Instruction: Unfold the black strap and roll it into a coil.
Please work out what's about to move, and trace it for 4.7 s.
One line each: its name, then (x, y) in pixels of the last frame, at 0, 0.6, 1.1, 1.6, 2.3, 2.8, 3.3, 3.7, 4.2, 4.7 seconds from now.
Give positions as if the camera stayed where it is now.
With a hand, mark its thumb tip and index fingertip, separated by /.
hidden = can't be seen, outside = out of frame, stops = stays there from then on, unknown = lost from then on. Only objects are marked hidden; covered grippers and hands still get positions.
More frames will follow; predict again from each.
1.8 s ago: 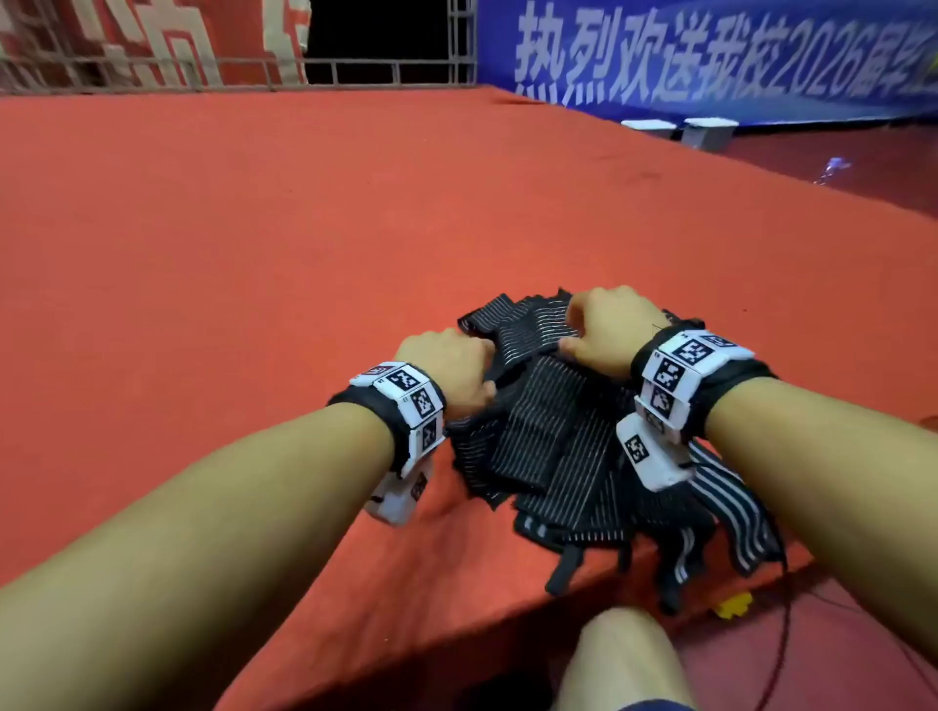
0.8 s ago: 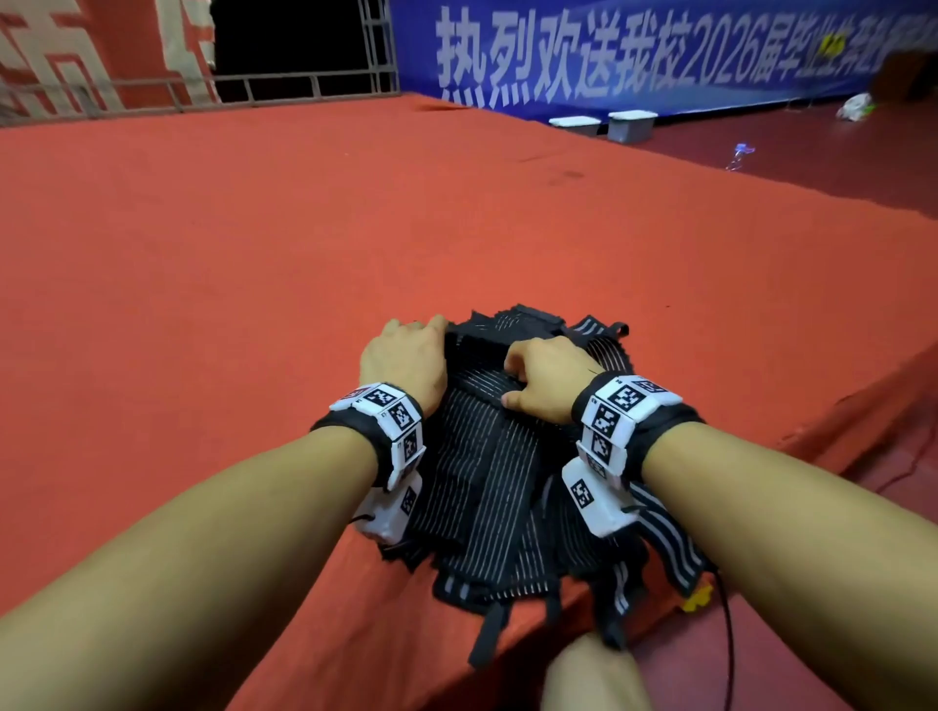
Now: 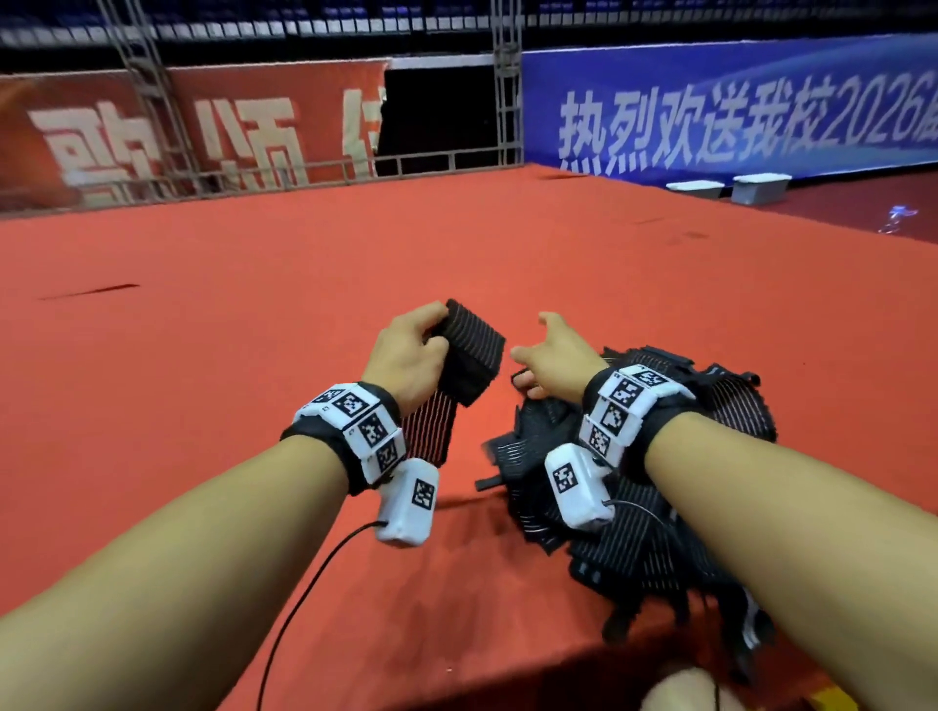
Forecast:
black strap with thin white stripes: (459, 367) (331, 398) (279, 445) (282, 518) (314, 482) (283, 537) outside (362, 655) (392, 597) (402, 590)
left hand: (435, 349)/(456, 345) (336, 391)/(352, 392) (316, 336)/(323, 356) (320, 353)/(293, 315) (333, 343)/(341, 322) (298, 303)/(295, 302) (275, 345)/(270, 354) (339, 468)/(332, 476) (358, 460)/(358, 462) (378, 481)/(375, 459)
right hand: (508, 349)/(541, 314) (381, 344)/(384, 338) (350, 353)/(340, 347) (358, 370)/(343, 358) (334, 314)/(344, 316) (346, 292)/(338, 301) (335, 332)/(340, 324) (368, 465)/(376, 470) (391, 459)/(388, 462) (401, 484)/(397, 455)

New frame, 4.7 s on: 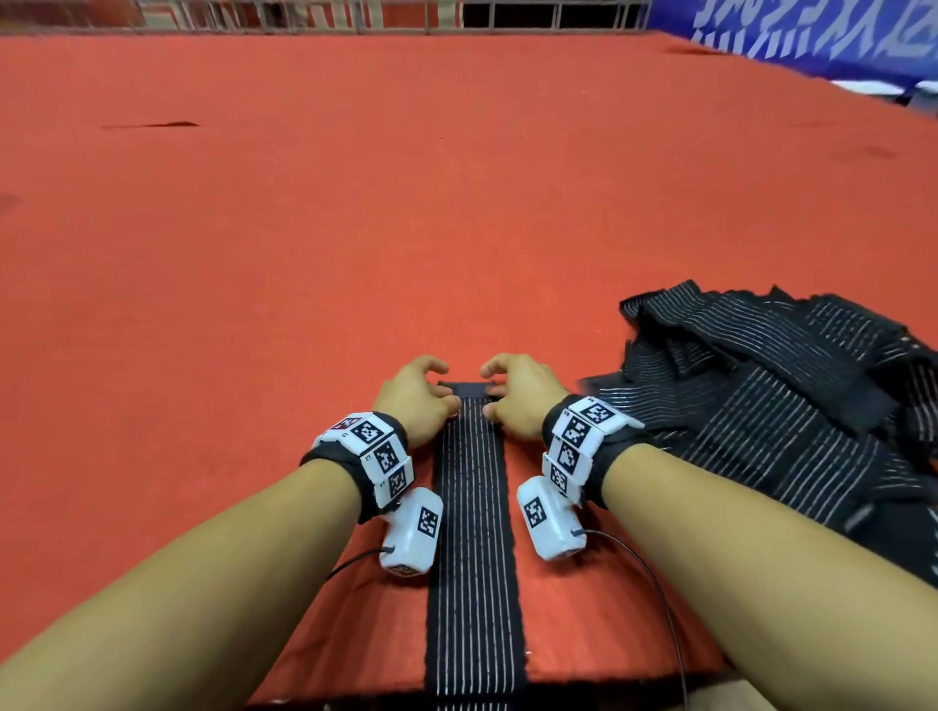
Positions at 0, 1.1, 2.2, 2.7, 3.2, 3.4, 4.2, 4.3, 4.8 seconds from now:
black strap with thin white stripes: (473, 535) (488, 657) stops
black strap with thin white stripes: hidden (754, 435) (821, 370) (771, 303) (546, 430) (522, 548) (483, 694) (492, 642) (484, 542)
left hand: (456, 403)/(455, 377) (757, 423)/(754, 398) (814, 322)/(791, 334) (819, 281)/(801, 196) (609, 84)/(661, 17) (611, 38)/outside (458, 307)/(444, 344) (458, 347)/(450, 368) (458, 378)/(457, 387)
right hand: (483, 412)/(480, 376) (797, 412)/(800, 405) (870, 334)/(880, 294) (841, 219)/(776, 177) (772, 39)/outside (780, 33)/(797, 41) (582, 285)/(587, 309) (546, 325)/(553, 343) (514, 384)/(514, 384)

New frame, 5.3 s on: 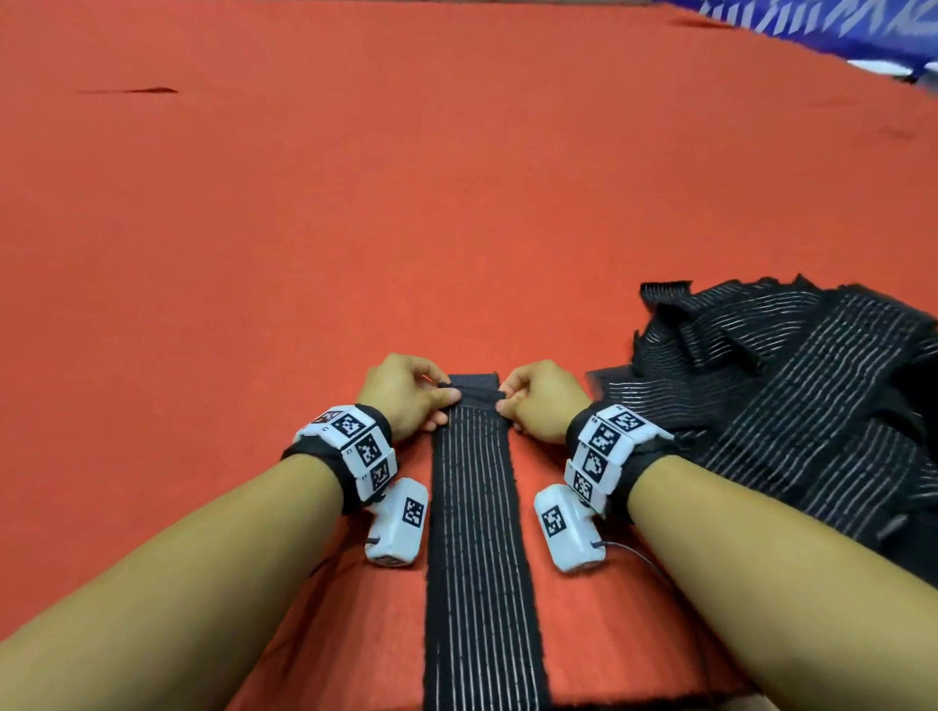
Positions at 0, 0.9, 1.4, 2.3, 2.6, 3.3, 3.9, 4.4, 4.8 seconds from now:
black strap with thin white stripes: (479, 540) (481, 543) (484, 570) (476, 583) (478, 591) (481, 569) (484, 516) stops
left hand: (456, 395)/(449, 394) (455, 382)/(427, 372) (447, 496)/(421, 520) (466, 568)/(422, 579) (470, 589)/(428, 591) (469, 557)/(427, 488) (480, 575)/(437, 452) (466, 533)/(438, 472) (474, 557)/(472, 541)
right hand: (500, 404)/(503, 405) (484, 384)/(507, 409) (503, 523)/(535, 548) (505, 590)/(521, 564) (505, 607)/(528, 578) (485, 584)/(512, 589) (503, 532)/(534, 465) (497, 577)/(501, 561) (505, 534)/(505, 531)

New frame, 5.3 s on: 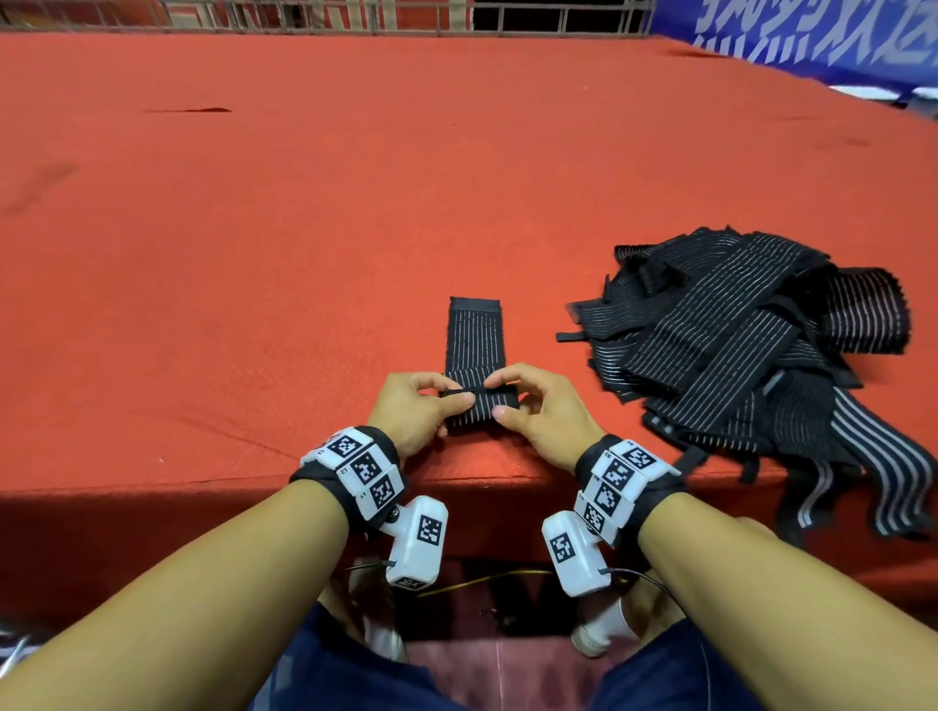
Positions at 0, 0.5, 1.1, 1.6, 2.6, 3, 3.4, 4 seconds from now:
left hand: (470, 397)/(460, 398) (475, 424)/(472, 410) (476, 422)/(474, 413) (477, 426)/(470, 416) (479, 434)/(470, 420) (479, 421)/(474, 420) (478, 425)/(470, 412) (484, 430)/(475, 405)
right hand: (496, 411)/(486, 386) (492, 422)/(489, 415) (498, 414)/(497, 415) (491, 427)/(493, 421) (495, 420)/(495, 420) (495, 432)/(495, 411) (491, 418)/(492, 416) (499, 414)/(501, 412)

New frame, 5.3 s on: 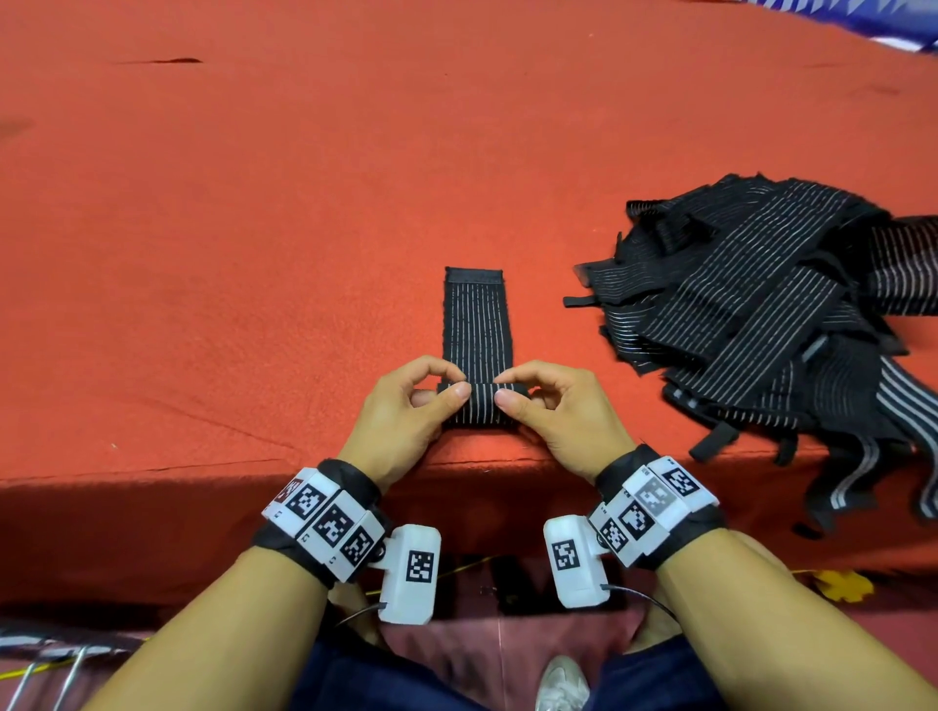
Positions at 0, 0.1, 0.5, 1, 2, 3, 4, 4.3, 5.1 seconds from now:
left hand: (466, 386)/(464, 388) (476, 391)/(469, 383) (472, 394)/(470, 395) (481, 417)/(471, 388) (468, 395)/(466, 388) (473, 388)/(476, 374) (476, 404)/(475, 373) (475, 403)/(476, 366) (470, 384)/(472, 382)

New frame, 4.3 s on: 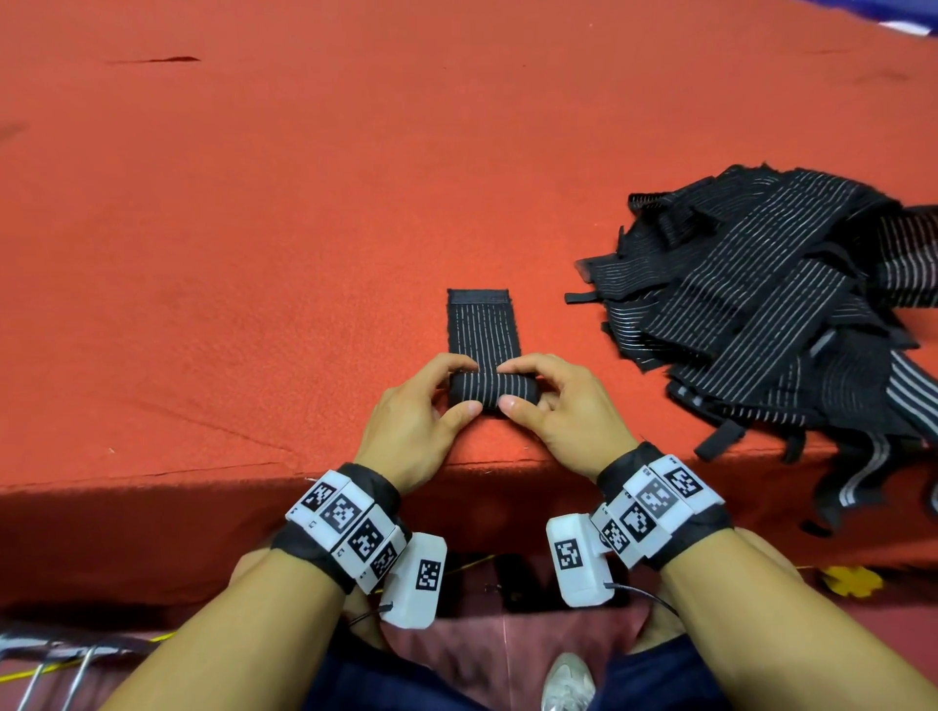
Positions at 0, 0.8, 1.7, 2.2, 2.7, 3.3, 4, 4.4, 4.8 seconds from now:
black strap with thin white stripes: (487, 359) (488, 361) (486, 367) (488, 373) (486, 374) (487, 380) (487, 383) stops
left hand: (476, 403)/(476, 365) (471, 384)/(473, 382) (475, 386)/(473, 370) (488, 401)/(482, 375) (484, 396)/(480, 374) (482, 393)/(478, 377) (482, 400)/(474, 369) (487, 403)/(473, 364) (479, 384)/(473, 372)

